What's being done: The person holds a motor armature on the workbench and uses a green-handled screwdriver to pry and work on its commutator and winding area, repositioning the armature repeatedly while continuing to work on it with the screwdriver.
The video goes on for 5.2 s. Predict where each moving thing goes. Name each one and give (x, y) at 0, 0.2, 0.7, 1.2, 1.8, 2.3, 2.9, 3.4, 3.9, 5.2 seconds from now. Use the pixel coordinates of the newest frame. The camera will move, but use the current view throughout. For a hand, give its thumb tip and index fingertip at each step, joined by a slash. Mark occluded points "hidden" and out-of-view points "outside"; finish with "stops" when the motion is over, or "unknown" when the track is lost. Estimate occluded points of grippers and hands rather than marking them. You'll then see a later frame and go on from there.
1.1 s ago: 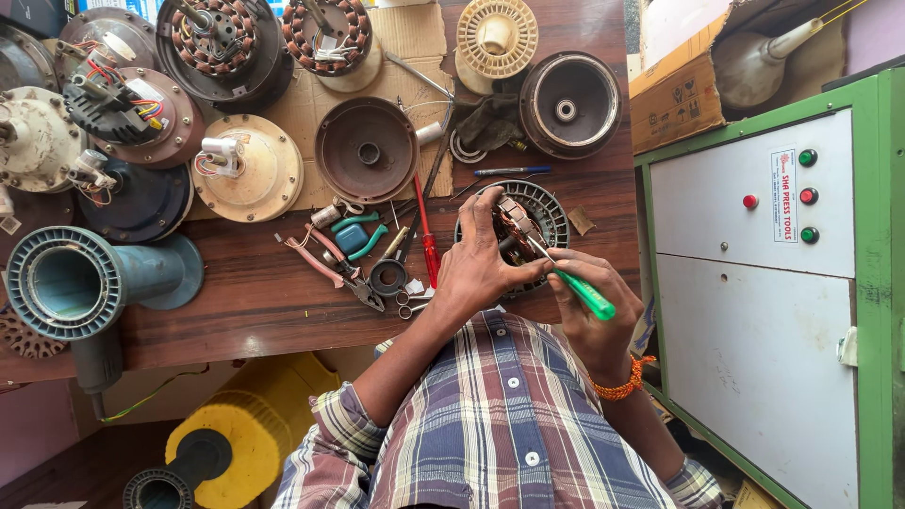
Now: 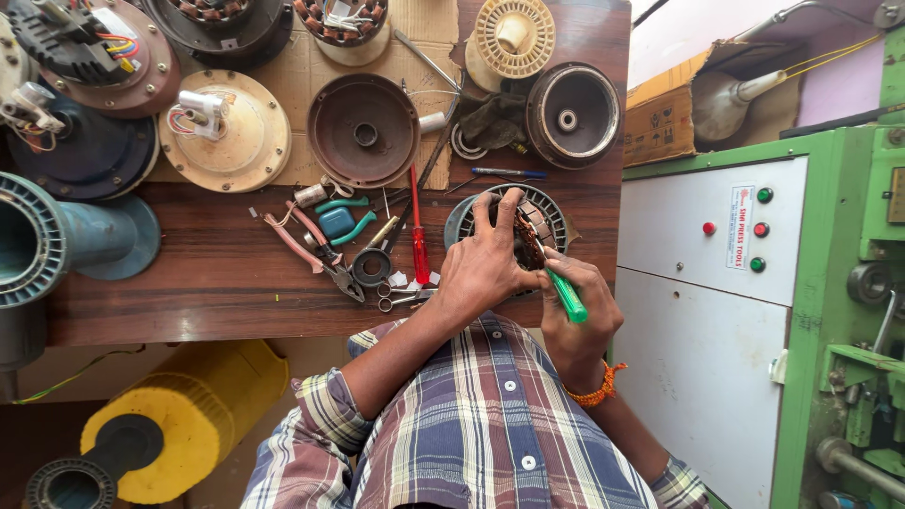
copper-wound motor armature: (529, 233) (532, 233) (532, 232) (516, 237) (512, 247) (517, 244) (515, 239) (514, 239) (494, 242) (501, 244)
green-handled screwdriver: (560, 286) (577, 283) (572, 260) (612, 272) (557, 302) (579, 276) (554, 191) (627, 234) (529, 252) (569, 302)
left hand: (553, 281)/(514, 187) (555, 278)/(517, 187) (555, 273)/(518, 185) (531, 284)/(507, 191) (528, 294)/(501, 202) (533, 290)/(508, 197) (528, 286)/(507, 191) (527, 282)/(500, 191) (499, 286)/(489, 188) (515, 290)/(489, 185)
right hand: (542, 271)/(553, 260) (550, 271)/(563, 260) (550, 255)/(562, 238) (586, 265)/(600, 251) (535, 285)/(548, 271) (552, 269)/(561, 252) (542, 211)/(534, 189) (627, 237)/(610, 222) (537, 243)/(523, 230) (548, 296)/(565, 287)

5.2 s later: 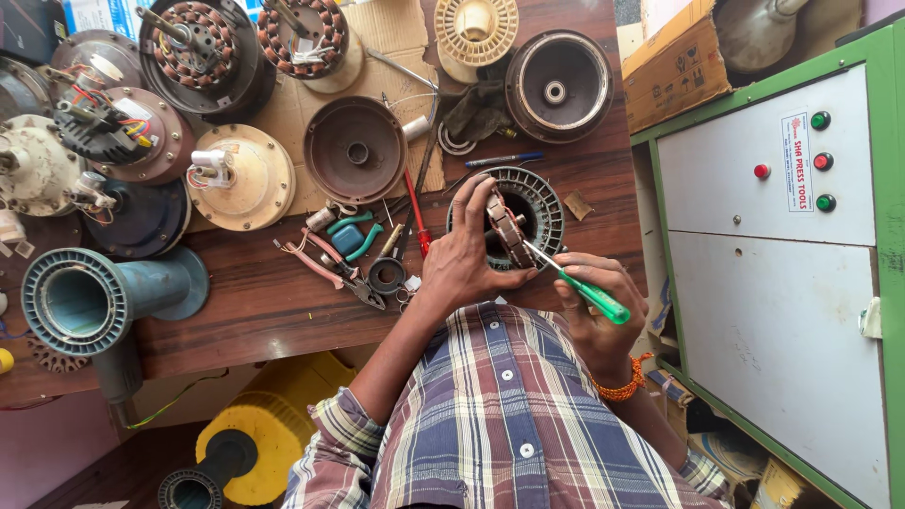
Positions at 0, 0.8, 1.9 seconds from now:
left hand: (531, 277)/(484, 178) (533, 274)/(494, 177) (552, 272)/(504, 173)
right hand: (554, 280)/(570, 268) (534, 267)/(546, 253) (544, 271)/(558, 258)

